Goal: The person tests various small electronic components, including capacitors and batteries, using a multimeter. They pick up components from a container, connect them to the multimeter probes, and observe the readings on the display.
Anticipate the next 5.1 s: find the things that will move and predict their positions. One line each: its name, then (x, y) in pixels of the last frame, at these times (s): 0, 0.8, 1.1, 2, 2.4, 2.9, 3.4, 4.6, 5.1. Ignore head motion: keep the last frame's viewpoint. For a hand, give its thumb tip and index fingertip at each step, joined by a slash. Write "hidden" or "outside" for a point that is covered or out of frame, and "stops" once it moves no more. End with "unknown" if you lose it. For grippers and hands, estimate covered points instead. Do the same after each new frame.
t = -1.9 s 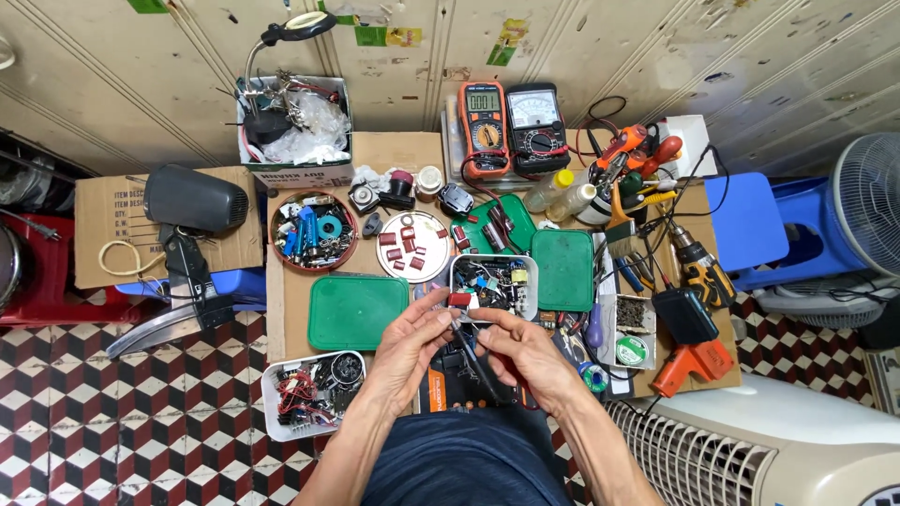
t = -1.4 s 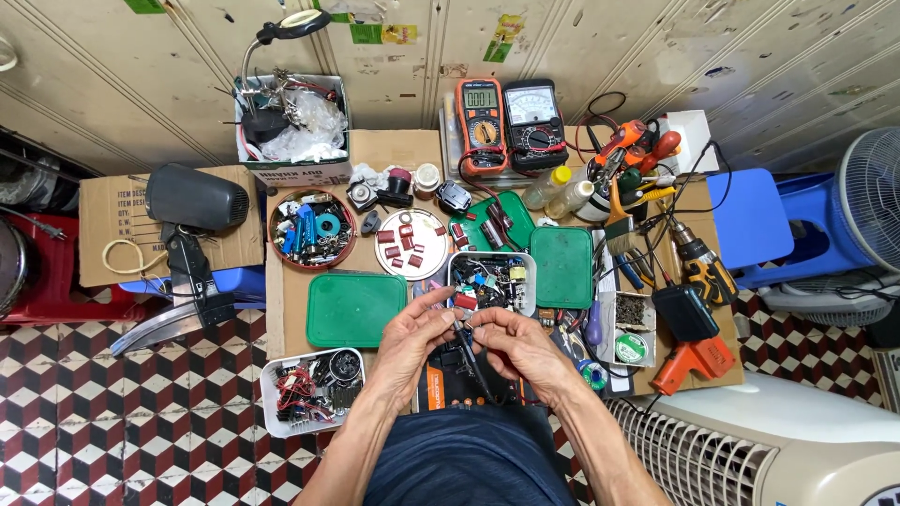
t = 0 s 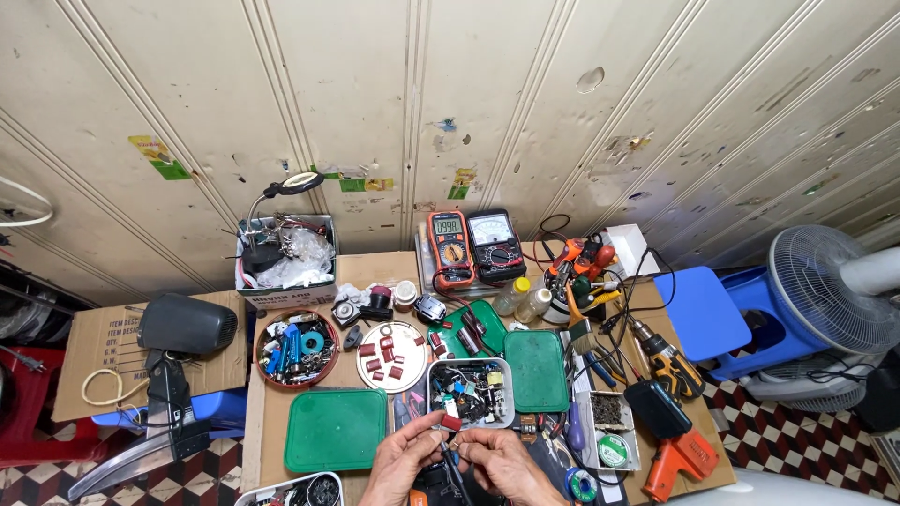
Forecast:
black multimeter probe: (454, 474) (454, 477) (455, 480) (456, 478) (458, 479) (458, 480) (446, 473) (538, 482) (521, 456)
left hand: (435, 434)/(440, 417) (440, 439)/(443, 419) (440, 440)/(444, 420) (441, 438)/(445, 420) (443, 439)/(446, 420) (442, 440)/(446, 421) (426, 425)/(428, 410) (431, 370)/(432, 341) (391, 351)/(391, 333)
right hand: (463, 447)/(454, 450) (465, 451)/(458, 454) (466, 453)/(458, 456) (467, 453)/(461, 459) (467, 453)/(458, 458) (468, 453)/(457, 456) (449, 498)/outside outside (521, 482)/(512, 487)

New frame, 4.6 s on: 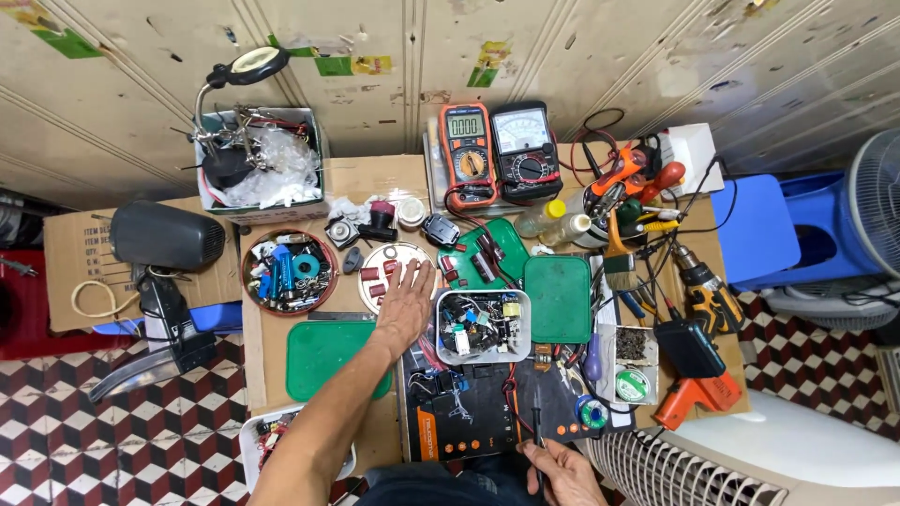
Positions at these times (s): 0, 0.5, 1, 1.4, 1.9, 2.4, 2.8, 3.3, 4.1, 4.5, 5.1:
blue box capacitor: hidden hidden hidden hidden hidden hidden hidden (475, 313) (484, 324) (490, 331) (465, 352)
black multimeter probe: (537, 419) (522, 398) (450, 413) (458, 418) (509, 432) (520, 424) (516, 424) (528, 424) (543, 430) (547, 390) (482, 396)
left hand: (429, 300)/(432, 267) (383, 283)/(383, 262) (282, 461)/(250, 454) (315, 454)/(265, 443) (357, 427)/(352, 401) (424, 402)/(421, 367) (410, 412)/(412, 371) (481, 349)/(476, 320) (471, 319)/(470, 317) (488, 337)/(489, 333) (457, 365)/(460, 350)
right hand: (531, 446)/(521, 451) (520, 426)/(510, 428) (446, 439)/(446, 447) (456, 445)/(458, 454) (500, 449)/(493, 445) (505, 443)/(504, 454) (499, 441)/(500, 452) (510, 441)/(511, 453) (526, 442)/(521, 456) (534, 409)/(520, 403) (476, 419)/(473, 435)

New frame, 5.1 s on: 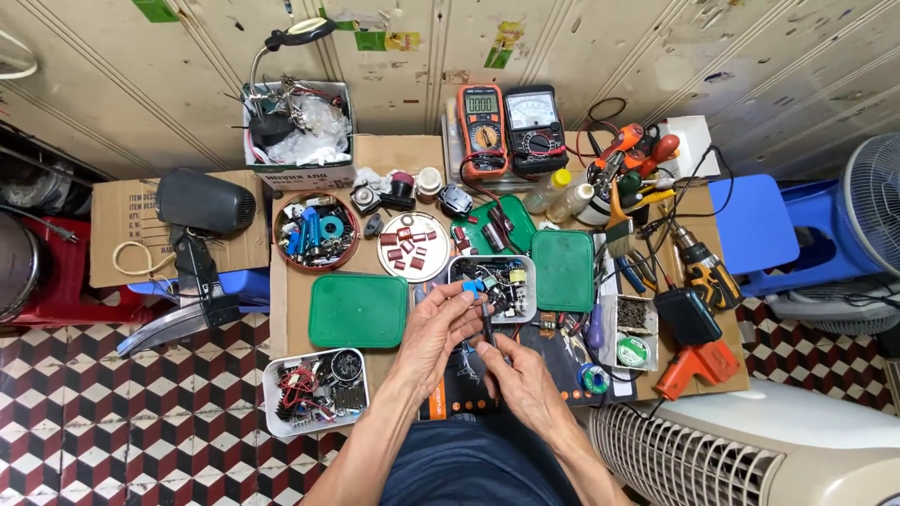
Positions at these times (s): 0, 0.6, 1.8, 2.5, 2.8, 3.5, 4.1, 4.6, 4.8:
blue box capacitor: (472, 287) (477, 290) (482, 314) (476, 320) stops
black multimeter probe: (488, 327) (490, 334) (465, 368) stops
red multimeter probe: hidden hidden (513, 366) (498, 355) (496, 353) (497, 360) stops
left hand: (465, 295)/(468, 287) (476, 302)/(476, 291) (483, 328)/(483, 304) (478, 333)/(479, 312) (478, 336)/(480, 319) stops
right hand: (482, 346)/(479, 365) (482, 348)/(481, 373) (504, 325)/(495, 312) (494, 327)/(486, 318) stops

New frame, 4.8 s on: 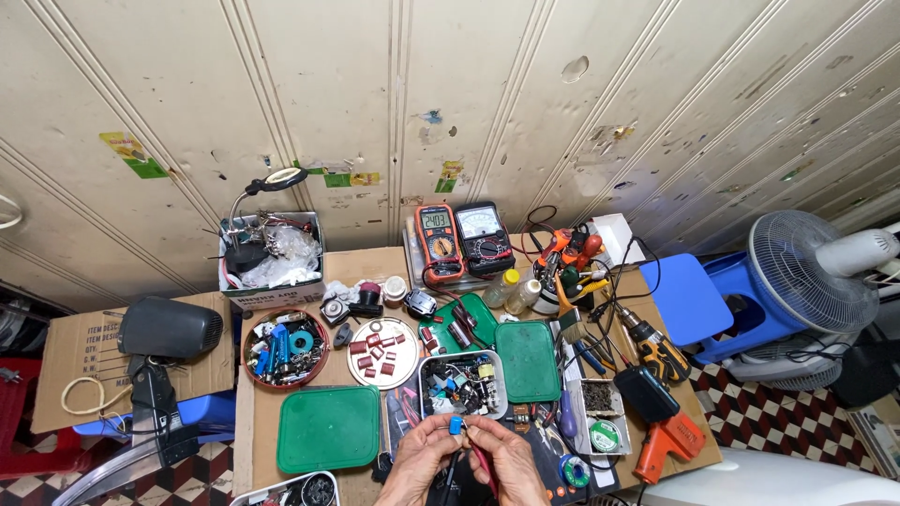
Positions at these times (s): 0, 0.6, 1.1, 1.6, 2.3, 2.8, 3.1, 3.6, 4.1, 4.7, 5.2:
blue box capacitor: (456, 424) (454, 426) (458, 427) (456, 424) (437, 399) (416, 362) (405, 342) stops
black multimeter probe: (450, 472) (448, 474) (450, 475) (447, 473) (443, 440) (495, 463) (510, 466) (521, 472) (517, 475) (519, 457) (496, 412)
red multimeter probe: (482, 461) (481, 463) (488, 470) (485, 467) (498, 445) stops
left hand: (460, 440)/(459, 423) (458, 442)/(457, 424) (463, 441)/(462, 427) (458, 437)/(457, 423) (441, 410)/(438, 403) (413, 355)/(408, 337) (457, 391)/(460, 386) (454, 385)/(455, 385) (442, 381)/(442, 383) (466, 374)/(461, 369) (462, 386)/(463, 377)
right hand: (473, 430)/(465, 422) (471, 432)/(463, 423) (474, 433)/(466, 424) (473, 427)/(466, 421) (449, 454)/(441, 483) (476, 485)/(472, 487) (495, 485)/(487, 489) (505, 489)/(497, 497) (500, 494)/(490, 499) (505, 480)/(493, 490) (492, 433)/(478, 429)

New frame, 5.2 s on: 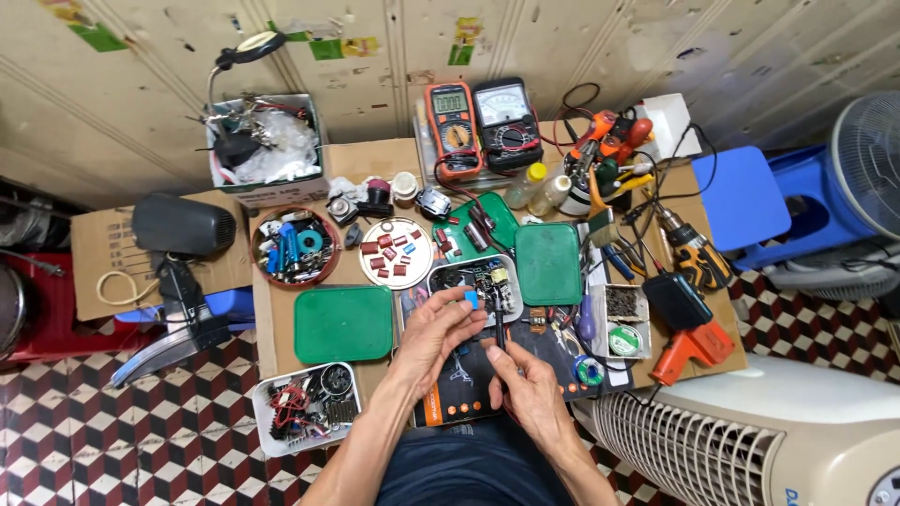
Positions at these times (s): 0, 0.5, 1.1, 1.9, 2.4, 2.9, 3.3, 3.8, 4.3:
blue box capacitor: (471, 299) (460, 301) (446, 304) (442, 302) (442, 302) (443, 314) (458, 329) (457, 333) (462, 336)
black multimeter probe: (501, 330) (497, 327) (469, 333) (464, 338) (462, 341) (451, 354) (455, 376) stops
left hand: (464, 303)/(466, 292) (461, 308)/(462, 294) (450, 314)/(449, 289) (438, 306)/(441, 292) (452, 313)/(444, 291) (450, 325)/(446, 303) (460, 340)/(462, 317) (458, 346)/(460, 322) (463, 350)/(466, 324)
right hand: (494, 352)/(480, 346) (492, 351)/(479, 342) (470, 356)/(476, 335) (459, 362)/(458, 355) (456, 360)/(454, 365) (472, 381)/(474, 393) (487, 332)/(475, 320) (481, 337)/(471, 330) (480, 340)/(472, 331)

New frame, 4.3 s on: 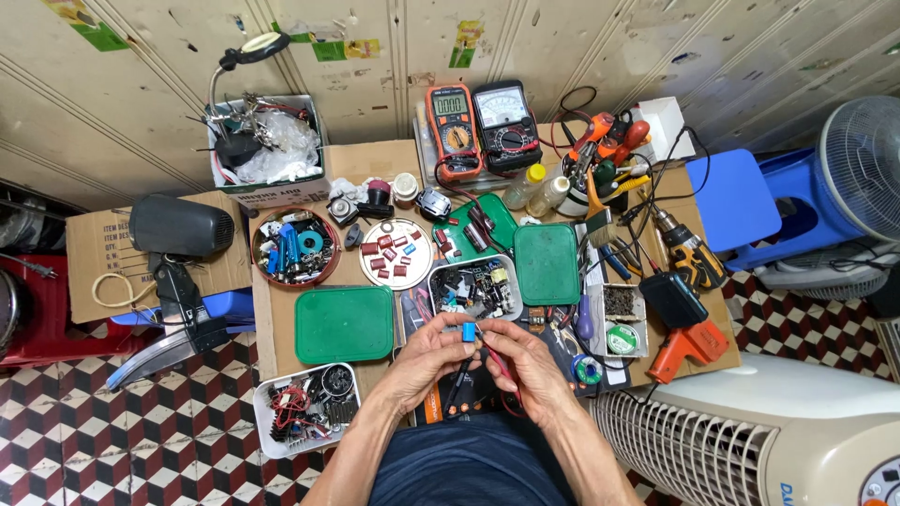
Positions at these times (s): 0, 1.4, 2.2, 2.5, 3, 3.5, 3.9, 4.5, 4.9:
left hand: (470, 345)/(472, 321) (465, 345)/(465, 325) (464, 345)/(466, 324) (464, 347)/(465, 326) (465, 346)/(464, 326) (466, 346)/(466, 325) (465, 343)/(465, 323) (461, 348)/(467, 326) (457, 332)/(464, 329)

